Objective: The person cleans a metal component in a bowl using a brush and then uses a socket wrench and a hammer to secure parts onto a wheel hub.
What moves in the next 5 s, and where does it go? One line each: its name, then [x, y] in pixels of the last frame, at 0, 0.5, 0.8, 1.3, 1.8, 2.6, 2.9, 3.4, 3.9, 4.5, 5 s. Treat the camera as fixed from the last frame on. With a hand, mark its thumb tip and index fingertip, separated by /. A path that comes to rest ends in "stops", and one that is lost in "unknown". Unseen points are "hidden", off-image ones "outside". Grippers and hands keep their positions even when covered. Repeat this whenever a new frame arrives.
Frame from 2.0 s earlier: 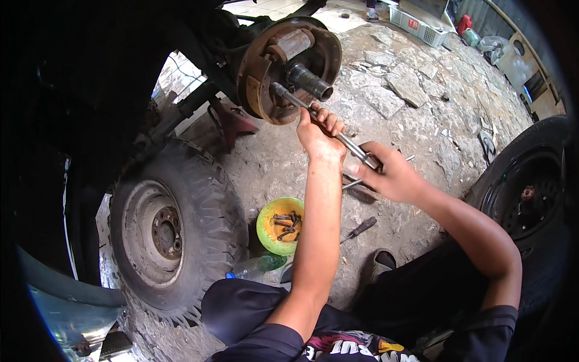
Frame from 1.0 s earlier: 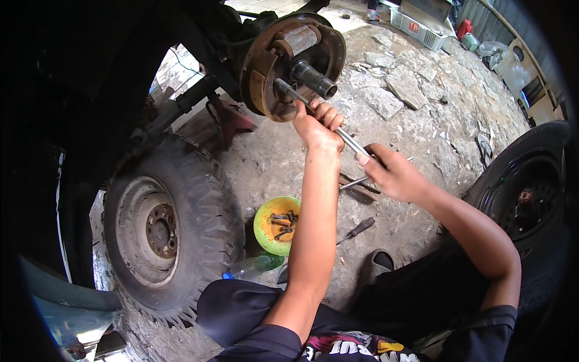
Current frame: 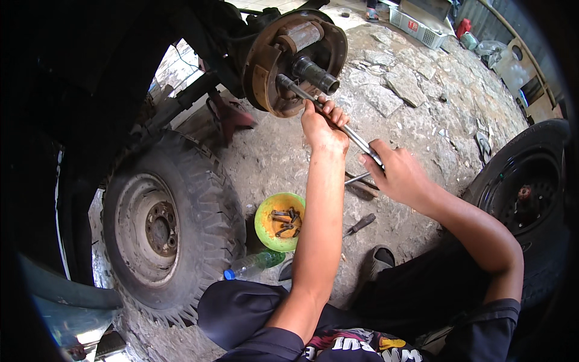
left hand: [304, 99]/[321, 101] [298, 97]/[320, 100] [302, 92]/[315, 107] [290, 104]/[317, 107] [318, 108]/[321, 102] [335, 104]/[340, 105] [331, 106]/[337, 104] [331, 107]/[336, 109] [342, 112]/[345, 116] [314, 94]/[319, 117] [313, 98]/[316, 114]
right hand: [366, 158]/[373, 158] [365, 162]/[374, 155] [365, 154]/[363, 161] [370, 155]/[365, 169] [368, 169]/[369, 178] [376, 170]/[391, 156] [381, 176]/[384, 176] [374, 178]/[377, 184] [376, 150]/[374, 169] [364, 154]/[365, 170] [363, 161]/[356, 162]

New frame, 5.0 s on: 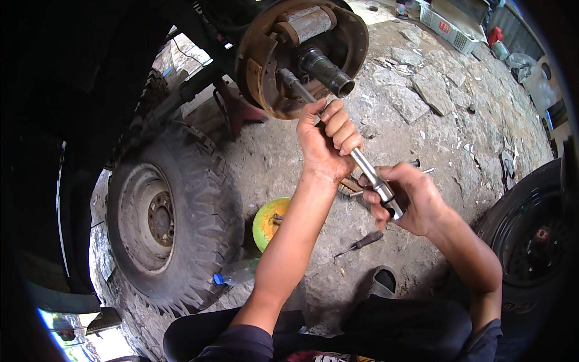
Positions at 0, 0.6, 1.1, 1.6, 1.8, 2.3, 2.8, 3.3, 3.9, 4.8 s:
long chrome socket wrench: [347, 143] [346, 144] [349, 140] [344, 141] [340, 140] [343, 134] [345, 131] [343, 130] [346, 135] [341, 131]
left hand: [322, 101]/[323, 120] [321, 99]/[323, 120] [329, 96]/[331, 112] [318, 96]/[319, 115] [307, 87]/[319, 111] [313, 102]/[328, 101] [333, 114]/[337, 110] [341, 117]/[346, 116] [326, 114]/[338, 115] [326, 113]/[333, 118]
right hand: [373, 186]/[365, 184] [383, 175]/[361, 178] [375, 189]/[373, 167] [382, 171]/[360, 193] [366, 189]/[369, 184] [373, 187]/[380, 186] [378, 185]/[377, 184] [381, 179]/[376, 191] [385, 180]/[369, 179] [373, 175]/[361, 179]

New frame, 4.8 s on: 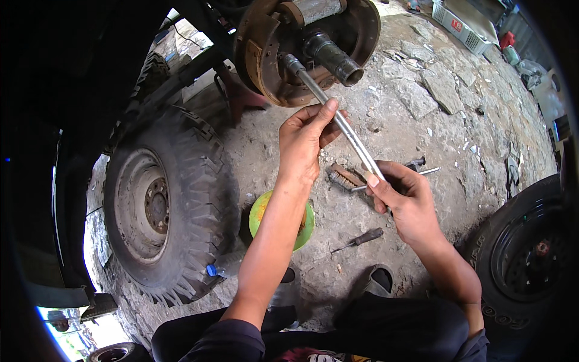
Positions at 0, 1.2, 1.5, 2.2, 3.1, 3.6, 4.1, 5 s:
long chrome socket wrench: [343, 123] [338, 146] [341, 140] [341, 144] [343, 142] [343, 142] [339, 141] [338, 168]
small dark bolt: hidden hidden hidden hidden [284, 61] [284, 61] [284, 61] [293, 137]
left hand: [327, 102]/[335, 108] [315, 101]/[328, 103] [321, 99]/[329, 100] [316, 95]/[331, 98] [308, 90]/[320, 90] [303, 88]/[313, 90] [293, 88]/[305, 82] [288, 135]/[295, 132]
right hand: [375, 172]/[362, 175] [354, 160]/[344, 174] [354, 155]/[349, 168] [349, 156]/[347, 162] [342, 146]/[343, 151] [339, 142]/[341, 146] [331, 146]/[334, 143] [343, 188]/[354, 182]

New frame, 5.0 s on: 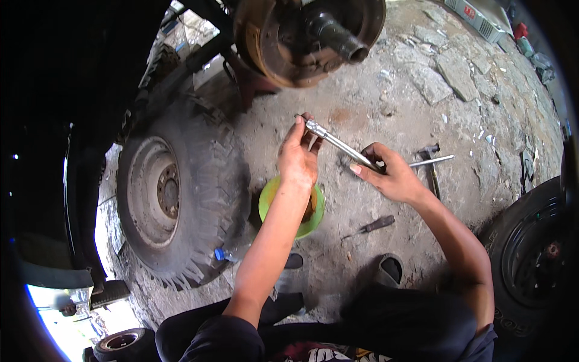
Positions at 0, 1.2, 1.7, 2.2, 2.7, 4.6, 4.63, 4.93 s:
long chrome socket wrench: [348, 150] [369, 210] [372, 187] [358, 140] [359, 117] [373, 122] [373, 121] [374, 114]
small dark bolt: [300, 118] [299, 180] hidden hidden hidden hidden hidden hidden
left hand: [296, 117]/[303, 114] [308, 173]/[306, 174] [340, 149]/[351, 156] [340, 94]/[340, 94] [336, 75]/[334, 78] [385, 106]/[371, 104] stops
right hand: [353, 171]/[364, 165] [361, 209]/[366, 207] [365, 182]/[361, 175] [369, 177]/[352, 160] [383, 152]/[371, 140] [436, 187]/[442, 186] [437, 187]/[443, 186] [441, 185]/[448, 186]

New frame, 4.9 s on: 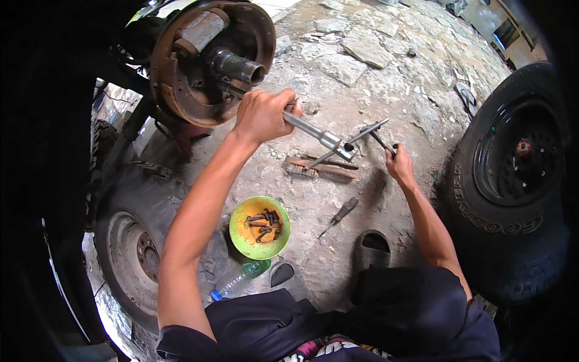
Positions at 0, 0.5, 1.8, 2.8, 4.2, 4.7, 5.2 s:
dark steel hammer: [382, 143] [398, 153] [365, 183] [390, 203] [385, 206] [383, 202] [376, 189]
right hand: [388, 151]/[395, 149] [402, 160]/[407, 172] [350, 178]/[354, 188] [358, 190]/[356, 203] [348, 189]/[346, 202] [349, 190]/[347, 203] [349, 184]/[348, 199]

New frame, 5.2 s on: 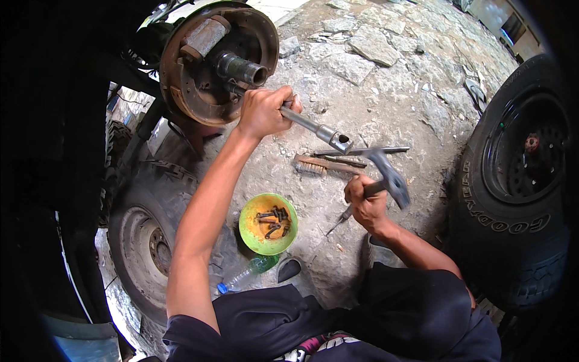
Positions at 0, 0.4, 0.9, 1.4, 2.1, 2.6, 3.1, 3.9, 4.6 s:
dark steel hammer: [380, 186] [391, 205] [395, 204] [384, 197] [363, 186] [362, 164] [366, 154] [377, 186] [377, 186]
straight steel rod: [360, 152] [360, 152] [360, 152] [360, 152] [360, 152] [360, 152] [360, 152] [372, 147] [371, 124]
right hand: [353, 180]/[352, 196] [358, 180]/[356, 192] [359, 182]/[359, 197] [349, 186]/[350, 202] [341, 179]/[346, 199] [368, 177]/[377, 182] [338, 169]/[342, 161] [357, 154]/[356, 147] [362, 148]/[366, 137]

